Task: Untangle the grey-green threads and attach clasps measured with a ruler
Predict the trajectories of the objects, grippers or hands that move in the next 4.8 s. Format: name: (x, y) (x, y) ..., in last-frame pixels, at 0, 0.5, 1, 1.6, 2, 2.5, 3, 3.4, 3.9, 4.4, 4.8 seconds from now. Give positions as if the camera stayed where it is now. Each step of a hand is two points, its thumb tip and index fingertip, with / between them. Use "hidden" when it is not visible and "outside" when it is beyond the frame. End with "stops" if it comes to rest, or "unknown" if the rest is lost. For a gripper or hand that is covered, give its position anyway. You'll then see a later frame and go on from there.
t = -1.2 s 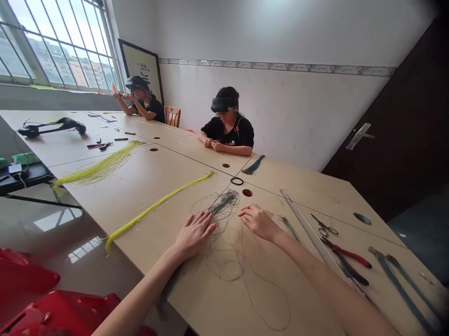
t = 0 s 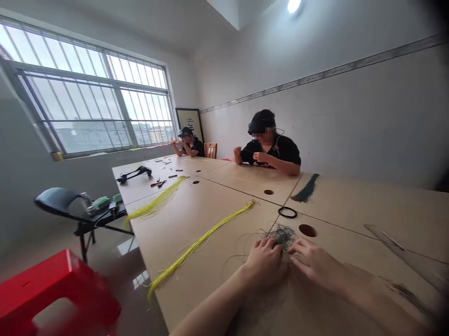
single grey-green thread: hidden hidden hidden hidden (272, 229) (263, 229) (263, 227) (263, 226) (262, 223) stops
left hand: (290, 263)/(286, 251) (281, 251)/(282, 240) (277, 249)/(275, 240) (263, 238)/(265, 236) (260, 235)/(260, 237) (264, 238)/(261, 241) stops
right hand: (292, 256)/(288, 257) (297, 244)/(293, 244) (292, 236)/(288, 235) (278, 237)/(277, 235) (277, 218)/(279, 220) (265, 227)/(264, 227) (263, 225)/(263, 224) stops

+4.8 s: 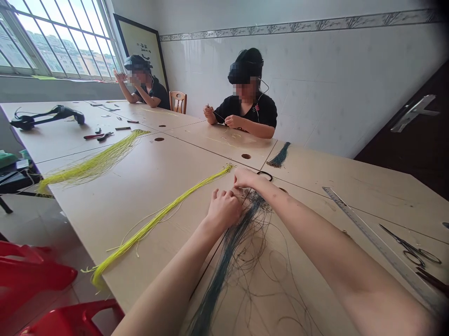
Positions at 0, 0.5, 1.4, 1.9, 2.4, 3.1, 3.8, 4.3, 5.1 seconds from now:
single grey-green thread: (235, 187) (234, 186) (264, 124) outside hidden outside outside outside hidden
left hand: (240, 205)/(236, 206) (241, 205)/(236, 207) (238, 203)/(234, 208) (237, 201)/(235, 204) (242, 203)/(235, 206) (242, 203)/(235, 206) (242, 203)/(235, 206) (242, 203)/(235, 207) (357, 278)/(347, 247)

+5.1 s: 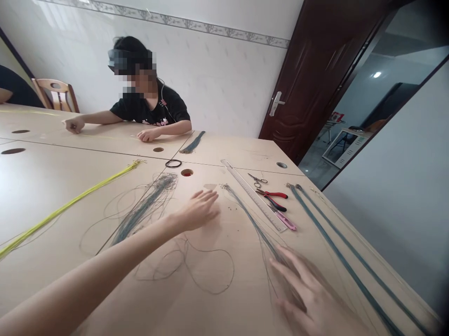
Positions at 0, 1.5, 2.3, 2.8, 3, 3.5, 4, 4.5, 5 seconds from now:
left hand: (217, 209)/(218, 194) (239, 203)/(238, 190) (240, 203)/(236, 193) (239, 203)/(239, 188) (224, 194)/(225, 185) (130, 187)/(138, 186) (140, 194)/(146, 192) stops
right hand: (282, 299)/(271, 263) outside/(283, 295) (316, 331)/(301, 307) (304, 332)/(288, 302) (309, 335)/(289, 309) (212, 269)/(206, 271) (117, 251)/(119, 253) (98, 306)/(89, 314) (108, 277)/(92, 288)

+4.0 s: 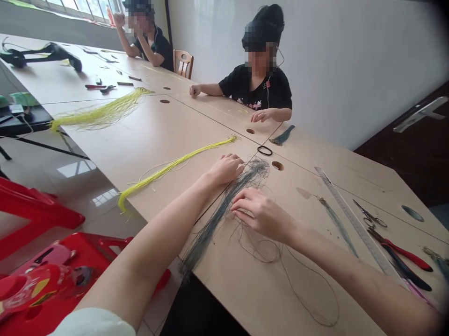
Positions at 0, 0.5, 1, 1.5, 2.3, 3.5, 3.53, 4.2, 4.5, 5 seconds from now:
left hand: (243, 166)/(243, 166) (243, 166)/(243, 165) (242, 167)/(242, 166) (242, 167)/(244, 166) (240, 169)/(241, 170) (189, 114)/(188, 116) (198, 121)/(199, 122) (244, 168)/(245, 168) (243, 169)/(242, 170) (245, 168)/(242, 171)
right hand: (236, 211)/(233, 212) (222, 247)/(212, 246) (233, 230)/(220, 230) (273, 173)/(270, 175) (239, 195)/(239, 200) (263, 180)/(259, 184) (264, 178)/(260, 182) (251, 162)/(249, 163) (248, 154)/(250, 155) (240, 159)/(240, 159)

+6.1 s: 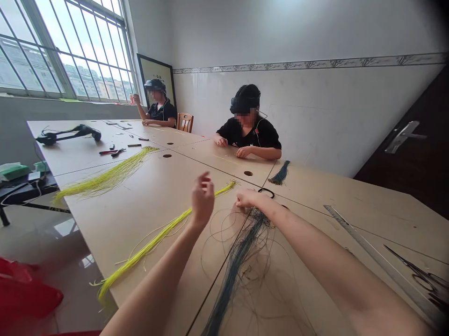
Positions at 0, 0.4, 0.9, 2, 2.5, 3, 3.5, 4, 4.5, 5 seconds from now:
single grey-green thread: (236, 207) (237, 201) (240, 200) (243, 203) (242, 202) (243, 200) (248, 200) (245, 204) stops
left hand: (207, 184)/(204, 172) (234, 209)/(234, 200) (237, 208)/(237, 200) (246, 216)/(247, 210) (244, 218)/(244, 214) (241, 218)/(245, 214) (242, 218)/(248, 211) stops
right hand: (238, 206)/(241, 206) (239, 198)/(241, 200) (241, 197)/(239, 197) (245, 201)/(243, 202) (247, 202)/(246, 205) (245, 196)/(241, 196) (250, 196)/(247, 196) (248, 202)/(245, 203) stops

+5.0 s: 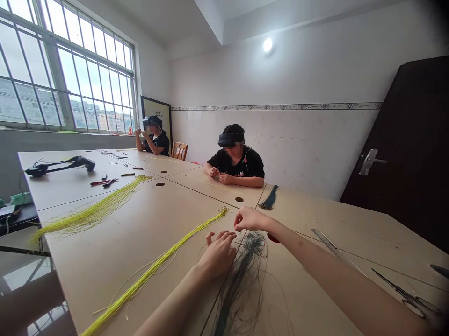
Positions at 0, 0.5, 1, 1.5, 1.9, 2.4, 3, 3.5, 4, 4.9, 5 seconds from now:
single grey-green thread: (236, 232) (237, 235) (240, 238) (245, 234) (246, 235) (250, 233) (252, 232) (248, 235) (241, 239) stops
left hand: (231, 248)/(239, 238) (231, 248)/(240, 236) (231, 248)/(238, 239) (231, 247)/(237, 237) (231, 246)/(237, 237) (231, 246)/(236, 237) (230, 246)/(235, 237) (232, 236)/(232, 243) (241, 240)/(243, 241) (239, 240)/(240, 244) (240, 240)/(240, 244)
right hand: (238, 230)/(236, 231) (241, 234)/(238, 234) (244, 238)/(242, 240) (247, 234)/(246, 233) (247, 232)/(247, 230) (253, 234)/(251, 230) (257, 233)/(254, 228) (256, 237)/(249, 232) (246, 239)/(240, 239) (246, 241)/(242, 242) (246, 241)/(242, 242)

